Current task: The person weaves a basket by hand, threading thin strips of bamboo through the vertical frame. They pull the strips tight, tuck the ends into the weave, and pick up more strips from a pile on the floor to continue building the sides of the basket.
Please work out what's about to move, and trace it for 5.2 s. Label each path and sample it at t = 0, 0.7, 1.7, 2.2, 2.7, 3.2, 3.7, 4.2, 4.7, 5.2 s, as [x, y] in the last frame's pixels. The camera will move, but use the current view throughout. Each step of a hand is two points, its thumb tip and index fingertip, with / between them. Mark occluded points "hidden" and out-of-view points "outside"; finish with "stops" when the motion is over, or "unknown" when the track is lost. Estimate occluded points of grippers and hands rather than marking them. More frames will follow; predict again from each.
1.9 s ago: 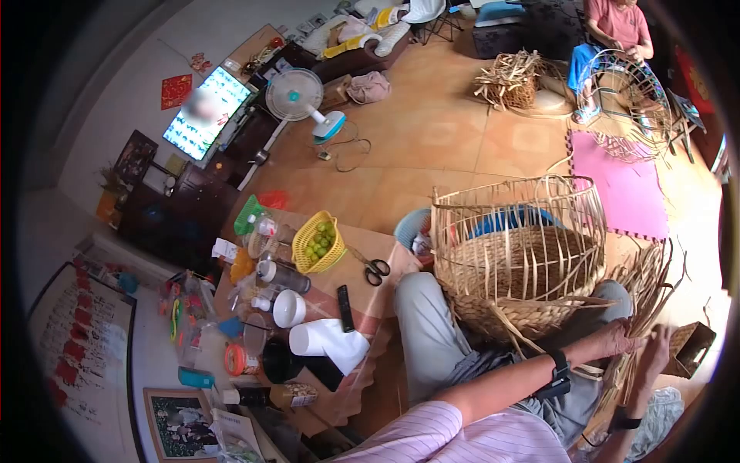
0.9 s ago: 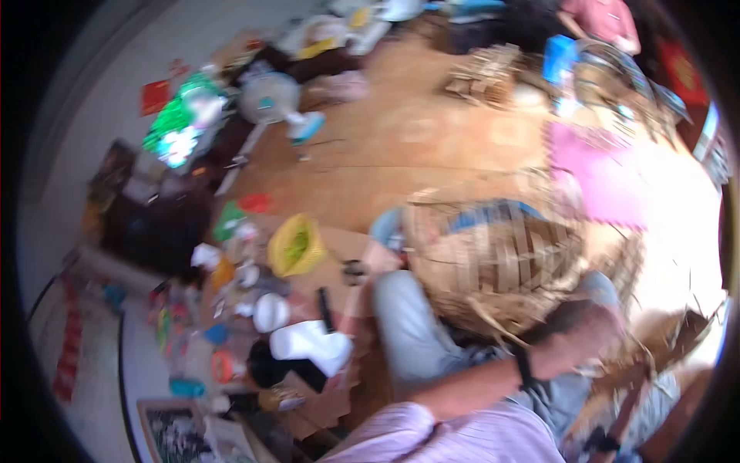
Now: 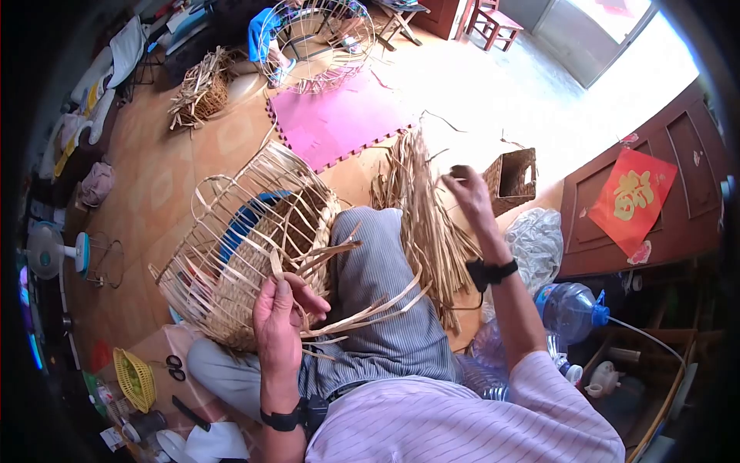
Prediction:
partly woven basket: [249, 245] [247, 250] [250, 251] [261, 236] [255, 236] [221, 274] [195, 309] [218, 294] stops
single long pale weaving strip: hidden hidden hidden hidden hidden [446, 213] [321, 321] [341, 350] [343, 327] [316, 315]
left hand: [281, 278]/[300, 282] [206, 300]/[223, 292] [205, 294]/[227, 292] [277, 309]/[282, 307] [293, 340]/[292, 338] [291, 348]/[290, 343] [283, 356]/[266, 327] [283, 361]/[275, 348] [243, 337]/[229, 327] [237, 334]/[223, 319]
right hand: [444, 175]/[452, 169] [388, 302]/[389, 308] [457, 282]/[462, 294] [433, 285]/[445, 280] [428, 290]/[440, 284] [474, 225]/[460, 212] [311, 325]/[306, 321] [292, 371]/[284, 359] [267, 322]/[277, 314] [250, 323]/[254, 315]

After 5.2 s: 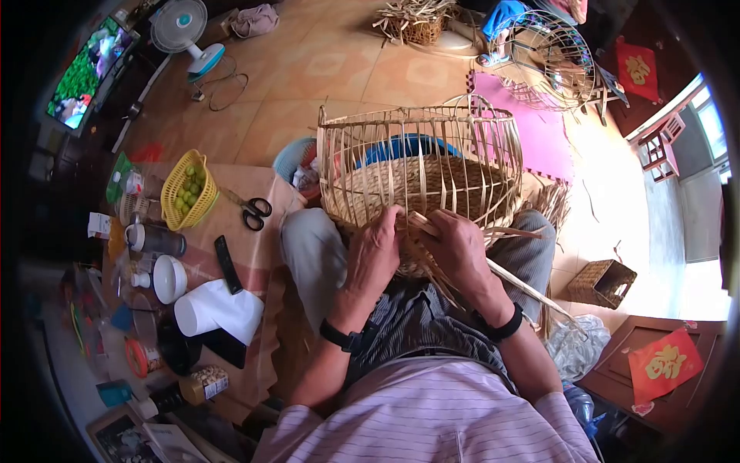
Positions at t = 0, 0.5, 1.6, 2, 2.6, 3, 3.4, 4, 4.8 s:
single long pale weaving strip: [499, 272] [512, 275] [513, 279] [513, 282] [509, 277] [521, 215] [508, 292] [472, 180] [503, 265]
left hand: [394, 234]/[398, 211] [399, 236]/[403, 230] [408, 235]/[413, 225] [408, 234]/[413, 225] [417, 245]/[412, 231] [416, 242]/[411, 229] [409, 240]/[411, 230] [416, 251]/[411, 217] [410, 250]/[404, 232]
right hand: [426, 234]/[436, 231] [438, 255]/[447, 250] [429, 275]/[439, 259] [437, 277]/[434, 271] [506, 234]/[473, 233] [583, 252]/[578, 253] [414, 246]/[418, 233] [417, 211]/[425, 199] [425, 227]/[428, 220]

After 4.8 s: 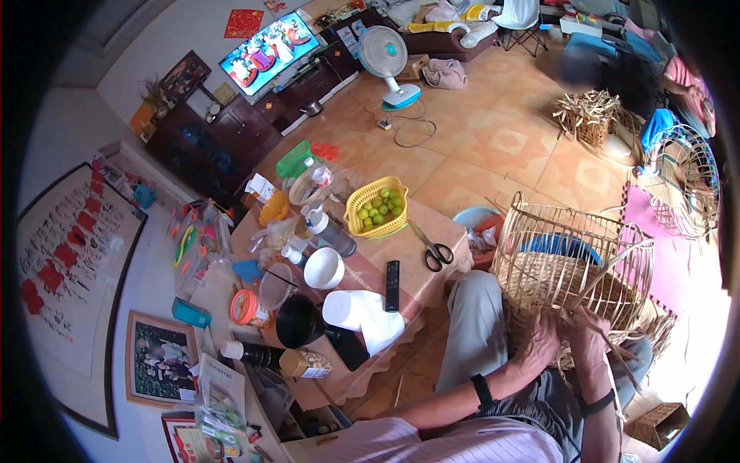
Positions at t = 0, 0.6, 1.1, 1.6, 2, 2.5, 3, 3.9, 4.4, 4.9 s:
partly woven basket: [571, 278] [572, 278] [575, 279] [574, 281] [577, 287] [580, 282] [582, 281] [585, 284] [580, 287] [579, 288]
single long pale weaving strip: [608, 368] [606, 380] [606, 379] [608, 387] [579, 301] [576, 273] [566, 264] [610, 350] [612, 360] [617, 357]
left hand: [548, 335]/[549, 319] [549, 336]/[560, 328] [544, 337]/[561, 324] [545, 337]/[562, 327] [548, 331]/[567, 320] [557, 331]/[564, 320] [560, 332]/[562, 323] [561, 334]/[576, 325] [559, 326]/[577, 322] [558, 324]/[576, 318]
right hand: [568, 319]/[572, 315] [567, 318]/[573, 315] [570, 317]/[576, 311] [570, 328]/[585, 308] [582, 340]/[595, 329] [570, 354]/[574, 343] [579, 363]/[573, 367] [645, 369]/[642, 361] [656, 378]/[648, 372] [620, 431]/[616, 445]

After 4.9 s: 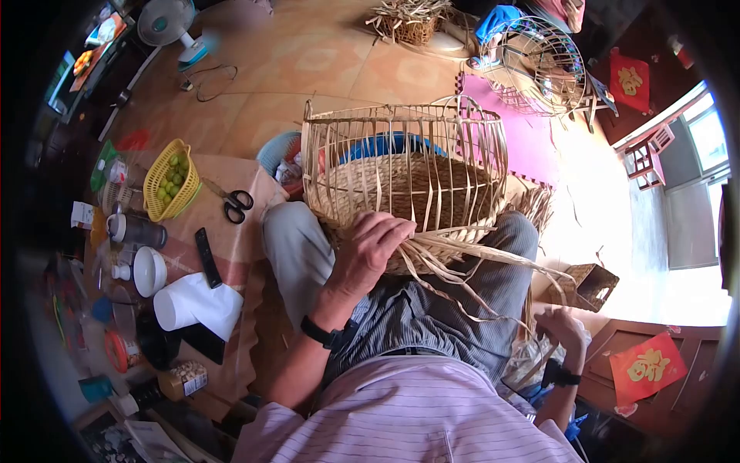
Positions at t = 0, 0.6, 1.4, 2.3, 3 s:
partly woven basket: [404, 185] [411, 177] [396, 177] [396, 177] [386, 183]
single long pale weaving strip: [491, 253] [511, 258] [509, 294] [536, 252] [516, 282]
left hand: [392, 235]/[412, 222] [406, 241]/[410, 222] [396, 240]/[409, 221] [400, 251]/[407, 237] [407, 234]/[412, 227]
right hand: [537, 316]/[541, 331] [442, 244]/[443, 227] [419, 232]/[427, 230] [441, 235]/[440, 227] [448, 242]/[443, 233]

